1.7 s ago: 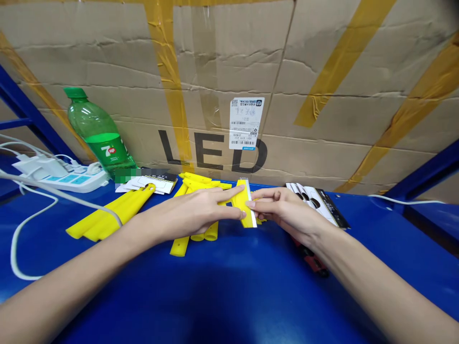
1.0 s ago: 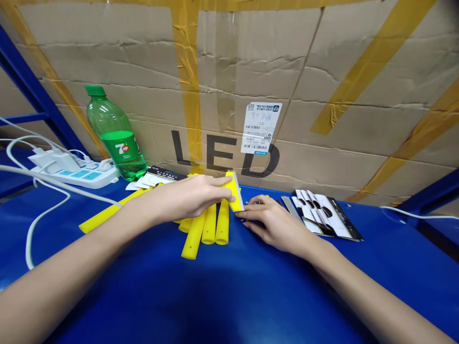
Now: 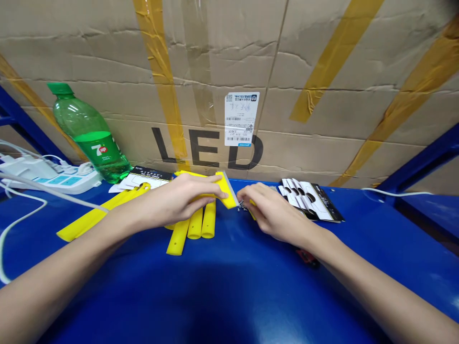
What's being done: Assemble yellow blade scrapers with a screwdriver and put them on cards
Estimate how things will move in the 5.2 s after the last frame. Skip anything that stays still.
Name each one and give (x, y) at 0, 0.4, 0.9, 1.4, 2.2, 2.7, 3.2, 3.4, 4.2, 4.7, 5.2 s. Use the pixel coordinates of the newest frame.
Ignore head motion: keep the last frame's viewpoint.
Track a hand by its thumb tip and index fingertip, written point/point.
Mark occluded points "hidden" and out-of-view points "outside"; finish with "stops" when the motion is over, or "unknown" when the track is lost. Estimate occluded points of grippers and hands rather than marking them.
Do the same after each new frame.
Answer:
yellow blade scraper: (211, 210) (218, 232) (212, 235) (210, 236) (203, 234) (204, 242) (206, 248) (205, 245) (199, 239) (190, 230) (182, 220)
small silver screw: hidden (273, 194) (275, 191) (278, 178) (250, 193) (246, 203) (254, 207) (248, 205) (241, 202) (229, 192) (212, 184)
right hand: (248, 209)/(242, 214) (272, 196)/(276, 194) (275, 189)/(276, 187) (276, 177)/(273, 184) (250, 194)/(249, 196) (247, 203)/(246, 206) (252, 209)/(250, 196) (248, 206)/(249, 195) (237, 206)/(243, 197) (249, 189)/(246, 192) (239, 198)/(233, 195)

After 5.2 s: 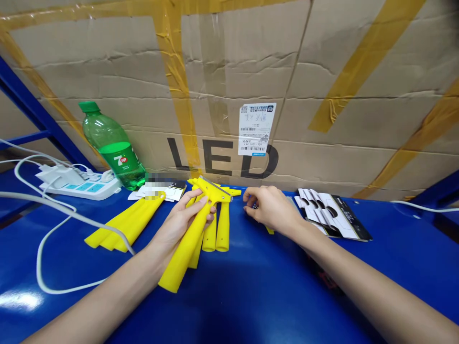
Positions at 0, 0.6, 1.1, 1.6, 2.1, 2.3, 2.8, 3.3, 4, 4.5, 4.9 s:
yellow blade scraper: (194, 233) (195, 236) (199, 243) (220, 257) (228, 264) (223, 265) (224, 270) (229, 280) (237, 286) (224, 272) (227, 273)
red and black screwdriver: (319, 270) (319, 270) (319, 270) (319, 270) (319, 270) (319, 270) (319, 270) (319, 270) (319, 270) (315, 250) (323, 229)
small silver screw: (223, 197) (224, 199) (232, 203) (260, 215) (268, 222) (263, 222) (267, 231) (272, 240) (280, 246) (262, 227) (261, 227)
small silver screw: hidden (244, 194) (253, 195) (278, 211) (290, 216) (281, 219) (261, 219) (253, 224) (257, 229) (245, 214) (245, 216)
left hand: (208, 199)/(204, 192) (213, 200)/(205, 194) (219, 205)/(212, 197) (243, 214)/(233, 204) (254, 222)/(239, 210) (248, 223)/(234, 211) (249, 229)/(234, 215) (258, 240)/(243, 224) (269, 247)/(250, 227) (250, 229)/(232, 215) (247, 230)/(237, 218)
right hand: (250, 209)/(245, 206) (250, 197)/(244, 195) (257, 202)/(250, 198) (277, 213)/(275, 221) (290, 216)/(289, 212) (284, 222)/(280, 218) (261, 221)/(259, 220) (254, 225)/(253, 223) (260, 234)/(256, 207) (298, 246)/(315, 239) (335, 242)/(326, 225)

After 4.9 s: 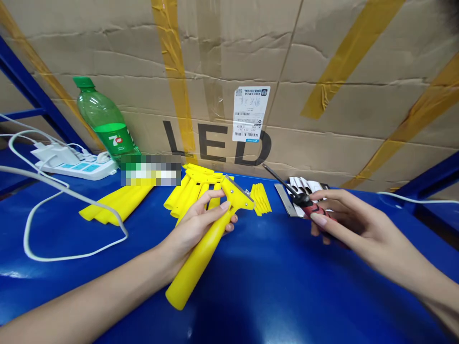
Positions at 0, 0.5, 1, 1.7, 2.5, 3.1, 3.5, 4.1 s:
yellow blade scraper: (211, 240) (214, 239) (212, 244) (212, 246) (212, 249) stops
red and black screwdriver: (301, 201) (333, 227) (331, 231) (322, 220) (316, 223) (322, 221) (324, 222) (327, 224)
small silver screw: (246, 202) (251, 203) (247, 208) (244, 208) (244, 209) (244, 208) (245, 210) (245, 212)
small silver screw: (232, 191) (234, 191) (234, 196) (233, 197) stops
left hand: (233, 203)/(224, 194) (236, 206)/(226, 195) (235, 208)/(225, 197) (238, 210)/(225, 198) (237, 210)/(224, 199) (239, 210)/(225, 199) (239, 211)/(226, 199) (241, 213)/(228, 201)
right hand: (312, 215)/(307, 202) (320, 235)/(310, 220) (323, 240)/(305, 225) (344, 210)/(326, 213) (341, 210)/(328, 216) (341, 217)/(330, 213) (345, 217)/(334, 216) (342, 217)/(331, 203)

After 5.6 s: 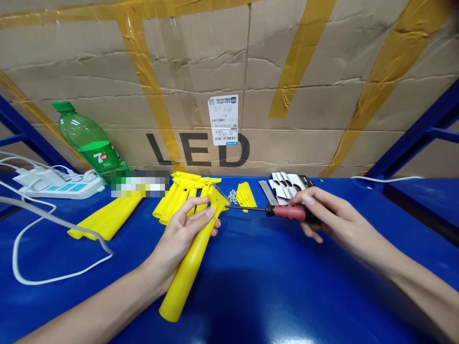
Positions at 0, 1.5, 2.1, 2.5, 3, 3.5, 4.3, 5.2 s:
red and black screwdriver: (284, 212) (284, 217) (291, 209) (288, 212) (287, 213) (287, 209) (281, 203) (281, 206)
small silver screw: (225, 207) (224, 212) (229, 213) (233, 216) (235, 217) hidden hidden hidden
left hand: (218, 209)/(209, 201) (220, 212)/(211, 206) (223, 211)/(212, 207) (226, 213)/(214, 209) stops
right hand: (301, 199)/(295, 205) (287, 227)/(283, 213) (293, 215)/(291, 204) (292, 218)/(291, 205) (292, 222)/(289, 206) (302, 219)/(296, 200) (303, 203)/(297, 198) (306, 198)/(298, 197)

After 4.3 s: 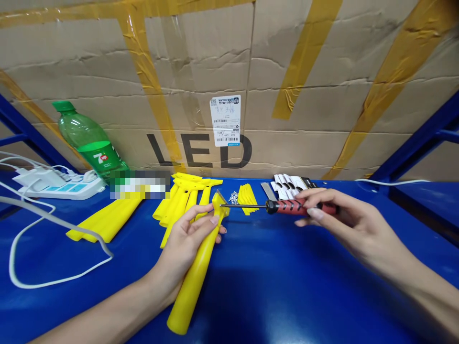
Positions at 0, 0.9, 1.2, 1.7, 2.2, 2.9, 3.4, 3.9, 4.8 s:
right hand: (309, 208)/(301, 202) (312, 203)/(303, 201) (320, 196)/(308, 199) (316, 208)/(312, 198) (319, 199)/(312, 198) (319, 204)/(312, 203) (311, 215)/(309, 208) (314, 204)/(306, 204) (307, 213)/(299, 210)

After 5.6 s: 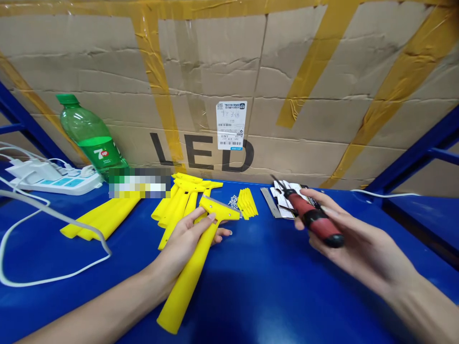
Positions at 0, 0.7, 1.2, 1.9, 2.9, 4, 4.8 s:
yellow blade scraper: (198, 257) (203, 256) (250, 230) (256, 235) (211, 190) (212, 193) (228, 195)
red and black screwdriver: (303, 207) (275, 222) (280, 237) stops
black and white folded card: (301, 192) (301, 192) (332, 201) (328, 191) (239, 211) (232, 205) (249, 208)
small silver screw: (230, 213) (243, 212) hidden hidden hidden hidden hidden
small silver screw: (211, 205) (222, 203) hidden hidden hidden hidden hidden
left hand: (219, 216)/(218, 209) (237, 213)/(212, 192) (282, 198)/(280, 195) (284, 205)/(286, 202) (207, 179)/(198, 170) (209, 186)/(203, 176) (218, 190)/(215, 170)
right hand: (317, 209)/(298, 194) (280, 244)/(268, 234) (323, 218)/(308, 199) (336, 208)/(317, 201) (258, 222)/(261, 229) (239, 240)/(240, 207) (250, 213)/(267, 204)

